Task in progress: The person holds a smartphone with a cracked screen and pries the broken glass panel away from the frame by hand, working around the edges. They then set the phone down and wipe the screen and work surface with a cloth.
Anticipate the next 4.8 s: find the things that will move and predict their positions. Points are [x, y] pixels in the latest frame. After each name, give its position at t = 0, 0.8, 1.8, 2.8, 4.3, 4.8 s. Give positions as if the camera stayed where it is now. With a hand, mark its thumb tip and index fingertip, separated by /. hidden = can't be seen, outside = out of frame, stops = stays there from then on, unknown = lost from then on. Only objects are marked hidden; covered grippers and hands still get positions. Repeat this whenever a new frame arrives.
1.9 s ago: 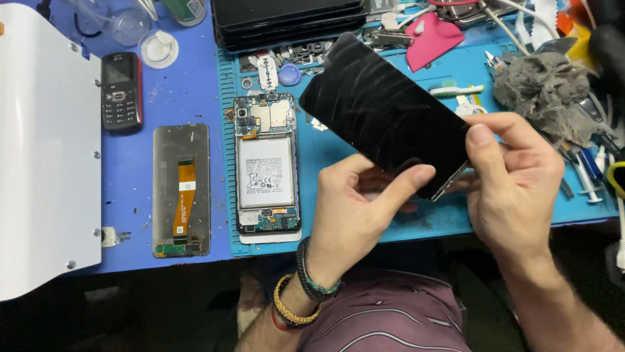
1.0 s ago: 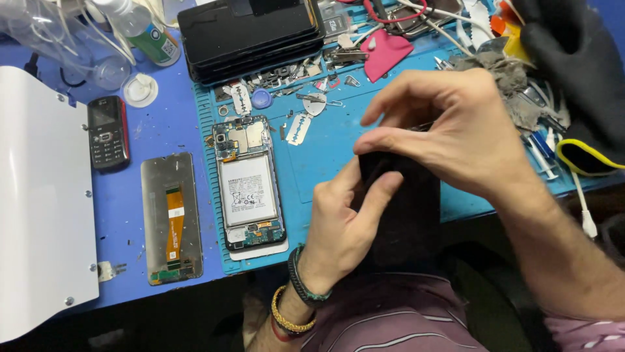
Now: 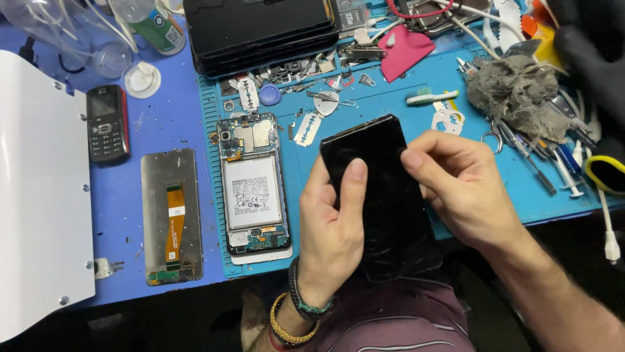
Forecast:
black smartphone screen panel: [381, 198] [359, 187] [372, 178] [371, 182] [367, 177] [375, 171]
left hand: [359, 171]/[367, 149] [334, 161]/[339, 146] [373, 172]/[378, 161] [367, 173]/[375, 160] [359, 171]/[368, 154] [383, 180]/[374, 158]
right hand: [410, 161]/[406, 169] [415, 196]/[396, 173] [417, 163]/[406, 170] [410, 185]/[403, 171] [416, 175]/[413, 151] [424, 178]/[424, 172]

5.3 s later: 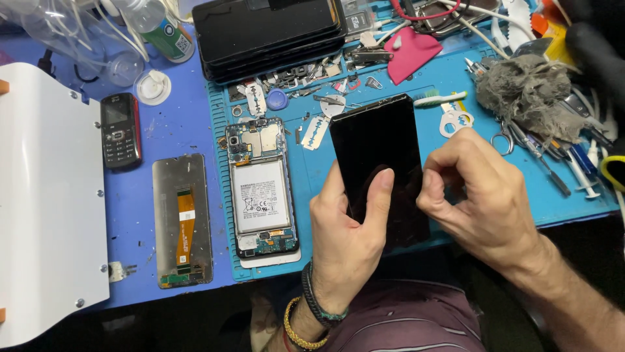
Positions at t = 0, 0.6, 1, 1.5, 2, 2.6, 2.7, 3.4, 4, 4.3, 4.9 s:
black smartphone screen panel: [381, 172] [376, 170] [384, 170] [384, 174] [397, 148] [429, 122] [447, 113] [406, 139] [361, 117] [349, 117] [341, 114]
left hand: [389, 181]/[377, 154] [379, 175]/[375, 158] [384, 177]/[382, 164] [378, 173]/[386, 163] [379, 174]/[389, 166] [406, 194]/[405, 194] [415, 206]/[410, 207] [389, 180]/[385, 186] [367, 174]/[358, 176] [357, 168]/[350, 173] [358, 171]/[348, 176]
right hand: [427, 181]/[433, 175] [449, 160]/[447, 140] [410, 178]/[416, 164] [425, 151]/[422, 161] [425, 153]/[418, 151] [472, 117]/[458, 132] [490, 107]/[478, 131] [447, 124]/[432, 125] [414, 178]/[408, 141] [411, 210]/[403, 146] [411, 187]/[398, 205]

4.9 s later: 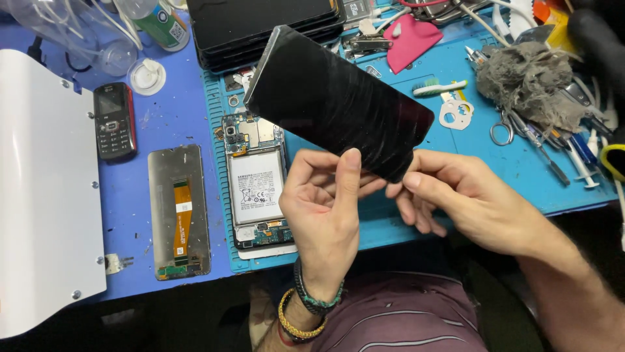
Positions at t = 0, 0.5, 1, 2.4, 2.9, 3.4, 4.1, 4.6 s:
black smartphone screen panel: [339, 103] [341, 102] [408, 123] [474, 192] [372, 279] [370, 290] [378, 308] [344, 296]
frayed grey cloth: [527, 84] [527, 84] [527, 84] [527, 84] [527, 84] outside [506, 141] [548, 340]
left hand: [357, 161]/[346, 167] [359, 165]/[348, 166] [394, 180]/[390, 182] [419, 223]/[402, 154] [385, 291]/[391, 263] [381, 303]/[388, 270] [387, 316]/[397, 286] [345, 298]/[325, 232]
right hand: [410, 178]/[397, 196] [412, 175]/[398, 195] [465, 120]/[453, 97] [520, 154]/[534, 152] [518, 99]/[562, 18] outside [503, 136]/[482, 119] [542, 335]/[509, 320]

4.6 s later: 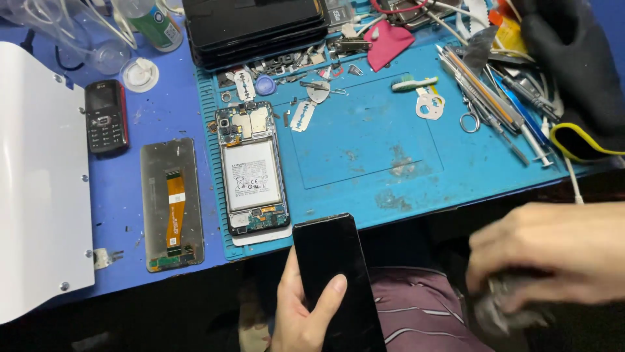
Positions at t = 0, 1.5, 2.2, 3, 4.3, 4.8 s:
black smartphone screen panel: [338, 288] [380, 189] stops
frayed grey cloth: [510, 305] [403, 245] [438, 313] [361, 329] [386, 285] [331, 293]
left hand: [339, 286]/[320, 229] [419, 268]/[373, 255] outside/[396, 283] [369, 334]/[344, 310] [348, 332]/[323, 315] [300, 278]/[287, 270]
right hand: [509, 308]/[482, 298] [413, 276]/[411, 177] [428, 266]/[425, 267] outside/[358, 282] [418, 283]/[450, 275] [410, 305]/[371, 220]

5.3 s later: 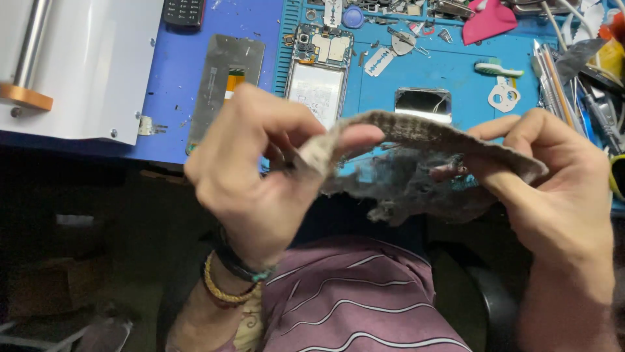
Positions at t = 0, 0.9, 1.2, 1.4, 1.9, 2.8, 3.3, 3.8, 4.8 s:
frayed grey cloth: [420, 166] [421, 168] [413, 154] [412, 151] [414, 207] [366, 240] [347, 249] [331, 238] [359, 212]
clear plastic spray bottle: outside outside outside outside outside outside outside outside [439, 243]
left hand: [370, 124]/[319, 137] [394, 175]/[398, 156] [447, 189]/[454, 175] [435, 183]/[443, 160] [419, 227]/[357, 70] [371, 215]/[366, 225] [340, 231]/[345, 233] [313, 228]/[322, 222] [307, 204]/[377, 205]
right hand: [485, 179]/[517, 170] [465, 165]/[449, 157] [458, 164]/[441, 157] [468, 158]/[445, 147] [477, 176]/[455, 178] [335, 36]/outside outside unknown

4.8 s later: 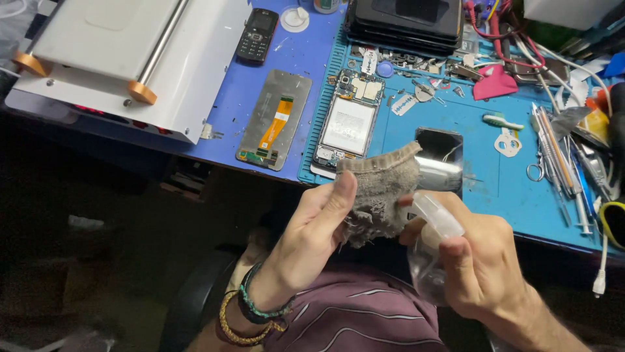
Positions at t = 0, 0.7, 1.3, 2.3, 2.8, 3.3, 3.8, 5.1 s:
black smartphone screen panel: [438, 176] [438, 176] [438, 176] [438, 176] [438, 176] [438, 176] [438, 176] [429, 157]
frayed grey cloth: [379, 194] [339, 173] [349, 237] [412, 216] [466, 264] [501, 282] [508, 260] [444, 188]
clear plastic spray bottle: [435, 249] [416, 237] outside outside outside hidden hidden hidden
left hand: [345, 177]/[391, 196] [301, 164]/[333, 199] [322, 229]/[350, 234] [372, 204]/[396, 208] [456, 216]/[467, 240] [475, 264]/[450, 249] [490, 281]/[489, 270] [437, 203]/[443, 199]
right hand: [448, 234]/[407, 201] [437, 208]/[391, 217] outside [419, 219]/[411, 190] [499, 269]/[468, 276] [531, 261]/[470, 242] [498, 277]/[508, 263] [461, 209]/[445, 189]

